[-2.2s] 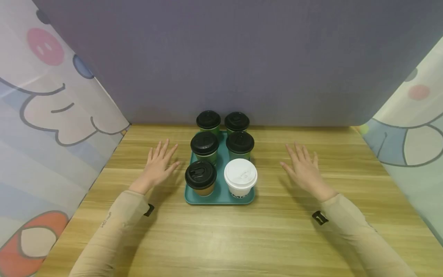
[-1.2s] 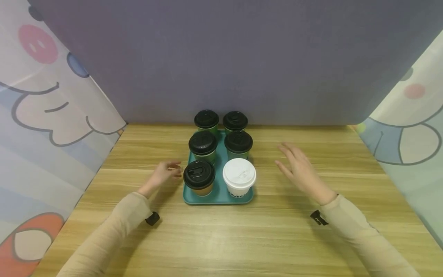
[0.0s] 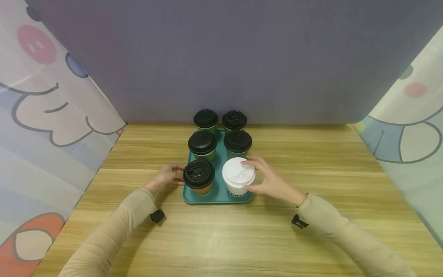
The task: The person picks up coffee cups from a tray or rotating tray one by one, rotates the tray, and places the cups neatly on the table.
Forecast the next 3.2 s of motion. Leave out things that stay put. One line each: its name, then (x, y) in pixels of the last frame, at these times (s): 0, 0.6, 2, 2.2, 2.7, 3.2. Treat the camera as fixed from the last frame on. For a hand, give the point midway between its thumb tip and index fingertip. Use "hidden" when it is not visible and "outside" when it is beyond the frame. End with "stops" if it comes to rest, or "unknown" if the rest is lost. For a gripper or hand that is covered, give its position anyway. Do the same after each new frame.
white cup with white lid: (238, 177) (238, 177) (294, 140) (307, 133) (321, 128) (327, 129)
right hand: (242, 178) (240, 181) (303, 141) (316, 131) (330, 122) (336, 121)

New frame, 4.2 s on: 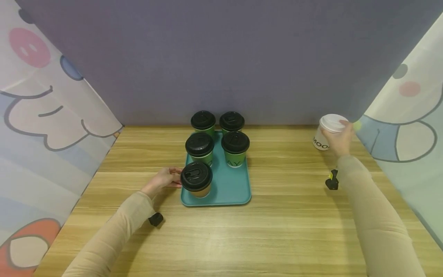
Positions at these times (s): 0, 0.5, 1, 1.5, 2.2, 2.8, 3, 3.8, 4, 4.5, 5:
right hand: (338, 124) (337, 126) (341, 125) (331, 126) (289, 129) (255, 140) (248, 142) (236, 148) stops

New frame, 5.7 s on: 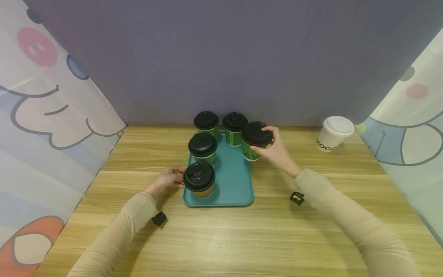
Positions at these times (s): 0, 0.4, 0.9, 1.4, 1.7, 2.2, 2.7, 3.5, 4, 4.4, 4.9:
green cup with black lid: (255, 141) (267, 135) (280, 132) (289, 130) (291, 131) stops
right hand: (258, 137) (271, 131) (284, 126) (293, 123) (296, 124) (298, 124) (297, 125) (300, 125) (293, 126) (276, 132) (246, 148)

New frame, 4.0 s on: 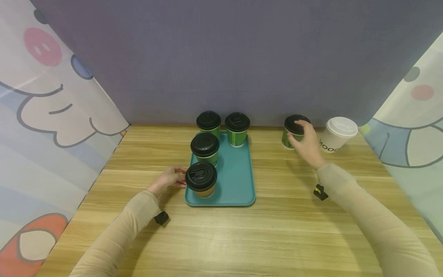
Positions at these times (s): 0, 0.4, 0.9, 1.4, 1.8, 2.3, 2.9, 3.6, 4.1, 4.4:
brown cup with black lid: (202, 180) (202, 180) (202, 180) (202, 180) (202, 180) (202, 181) (201, 180) (200, 181) (203, 176) (211, 172)
right hand: (296, 127) (278, 132) (248, 148) (224, 167) (212, 177) (205, 184) (204, 184) (204, 184) (207, 179) (216, 176)

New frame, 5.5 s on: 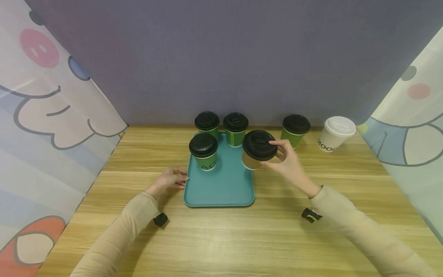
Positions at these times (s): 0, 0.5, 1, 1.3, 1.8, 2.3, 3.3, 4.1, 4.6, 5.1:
brown cup with black lid: (258, 150) (284, 147) (311, 146) (324, 149) (339, 153) (343, 156) stops
right hand: (268, 154) (296, 150) (324, 147) (340, 150) (355, 154) (360, 157) (361, 160) (363, 163) (324, 158) (282, 154)

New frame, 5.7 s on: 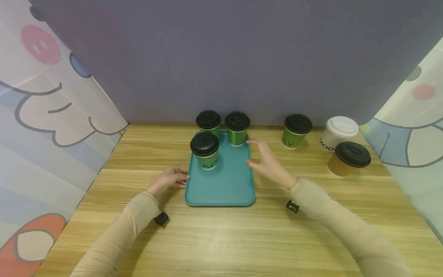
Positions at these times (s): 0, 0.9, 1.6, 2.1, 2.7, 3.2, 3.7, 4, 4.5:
green cup with black lid: (206, 150) (206, 150) (205, 150) (207, 149) (217, 148) (236, 145) (262, 142) (276, 142) (295, 146)
right hand: (247, 152) (210, 149) (206, 148) (208, 148) (219, 146) (242, 143) (271, 141) (287, 141) (306, 143)

